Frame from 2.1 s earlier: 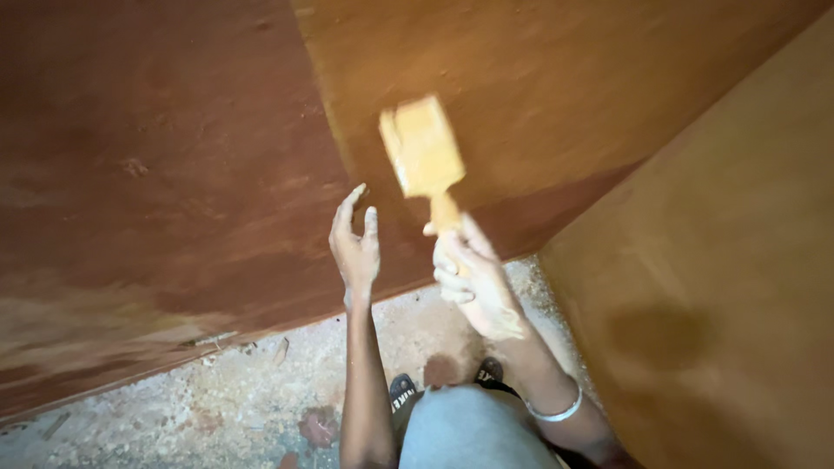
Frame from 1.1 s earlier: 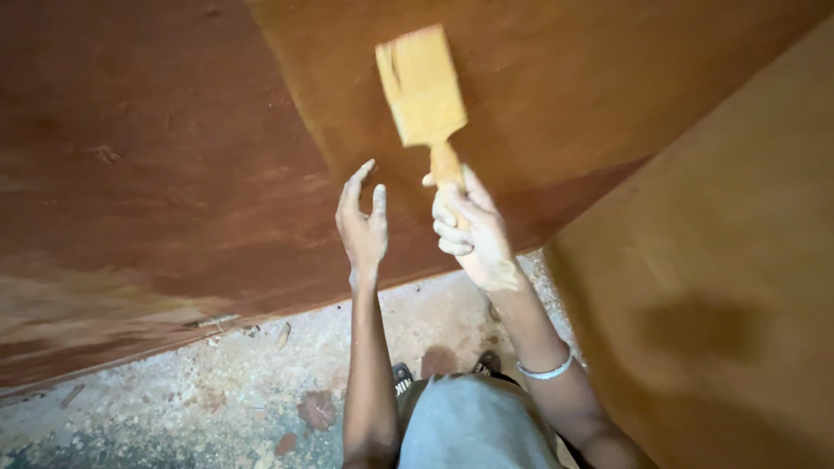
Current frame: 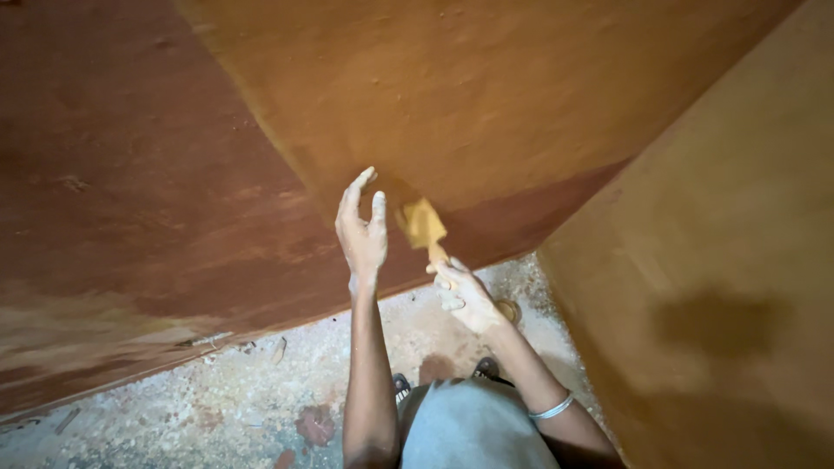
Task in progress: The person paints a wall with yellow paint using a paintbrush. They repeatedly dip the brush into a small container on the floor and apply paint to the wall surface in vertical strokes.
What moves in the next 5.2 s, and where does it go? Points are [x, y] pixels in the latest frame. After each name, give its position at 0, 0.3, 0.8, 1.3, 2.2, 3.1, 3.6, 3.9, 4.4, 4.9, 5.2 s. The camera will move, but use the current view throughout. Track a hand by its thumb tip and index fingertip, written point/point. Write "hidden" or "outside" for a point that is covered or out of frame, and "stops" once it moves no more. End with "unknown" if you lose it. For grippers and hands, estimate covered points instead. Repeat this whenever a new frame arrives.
wide yellow paintbrush: [429, 236] [433, 181] [429, 231] [430, 137] [405, 150] [404, 163] [407, 182] [397, 171] [397, 197] [405, 220] [397, 177]
left hand: [380, 196]/[370, 172] [379, 192]/[369, 170] [372, 196]/[361, 173] [359, 202]/[347, 179] [359, 201]/[345, 179] [356, 204]/[344, 180] stops
right hand: [437, 261]/[429, 266] [454, 234]/[440, 234] [436, 261]/[427, 264] [445, 201]/[426, 192] [432, 212]/[412, 205] [421, 217]/[406, 211] [429, 227]/[414, 228] [414, 214]/[397, 214] [413, 233]/[403, 236] [417, 252]/[408, 252] [416, 223]/[403, 221]

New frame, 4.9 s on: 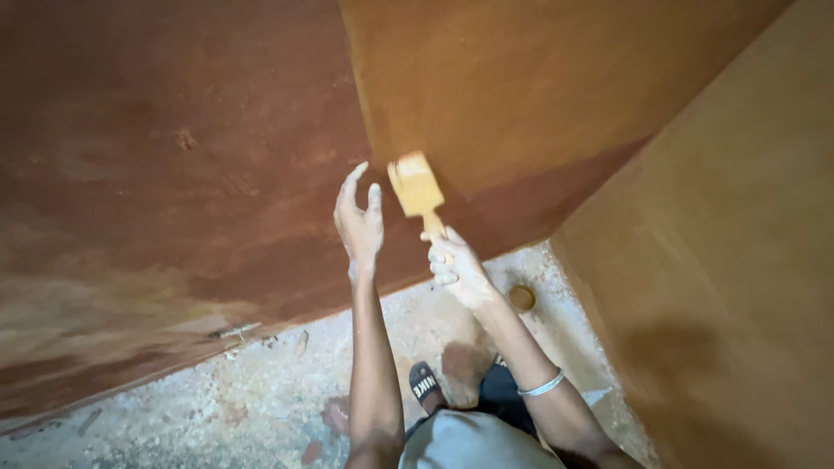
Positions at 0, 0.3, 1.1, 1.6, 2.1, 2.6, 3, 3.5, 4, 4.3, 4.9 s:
wide yellow paintbrush: [424, 205] [417, 160] [436, 159] [429, 229] [425, 140] [431, 162] [429, 180] [442, 142] [431, 228] [438, 137] [430, 197]
right hand: [436, 235]/[427, 236] [436, 201]/[424, 201] [455, 206]/[442, 205] [434, 246]/[427, 249] [445, 189]/[429, 185] [449, 206]/[435, 204] [443, 218]/[433, 217] [463, 203]/[447, 194] [438, 246]/[433, 250] [462, 199]/[443, 191] [442, 224]/[433, 227]

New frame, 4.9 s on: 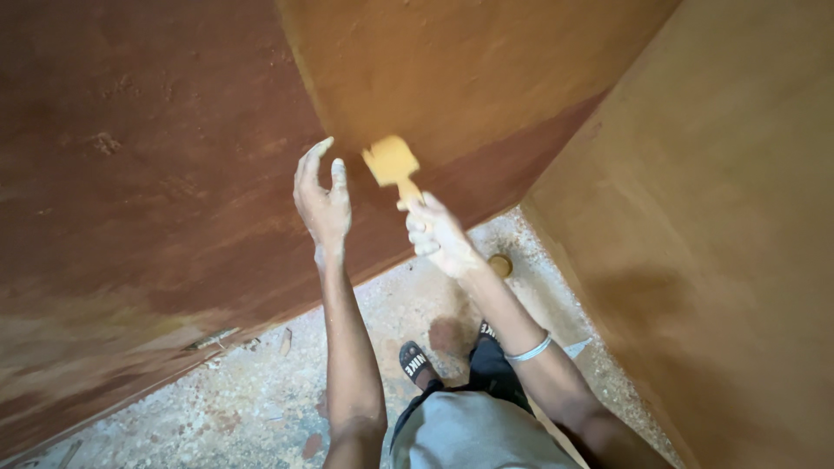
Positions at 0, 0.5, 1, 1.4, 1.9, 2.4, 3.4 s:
wide yellow paintbrush: [397, 175] [397, 177] [400, 97] [424, 183] [409, 142] [528, 268] [515, 283]
left hand: [338, 162]/[328, 141] [339, 159]/[329, 138] [343, 152]/[334, 132] [363, 147]/[353, 126] [372, 148]/[360, 127] [488, 301]/[485, 291] [497, 318]/[496, 290]
right hand: [413, 201]/[404, 206] [415, 209]/[406, 212] [437, 159]/[415, 152] [432, 205]/[426, 210] [433, 180]/[424, 180] [542, 286]/[546, 286] [524, 291]/[526, 293]

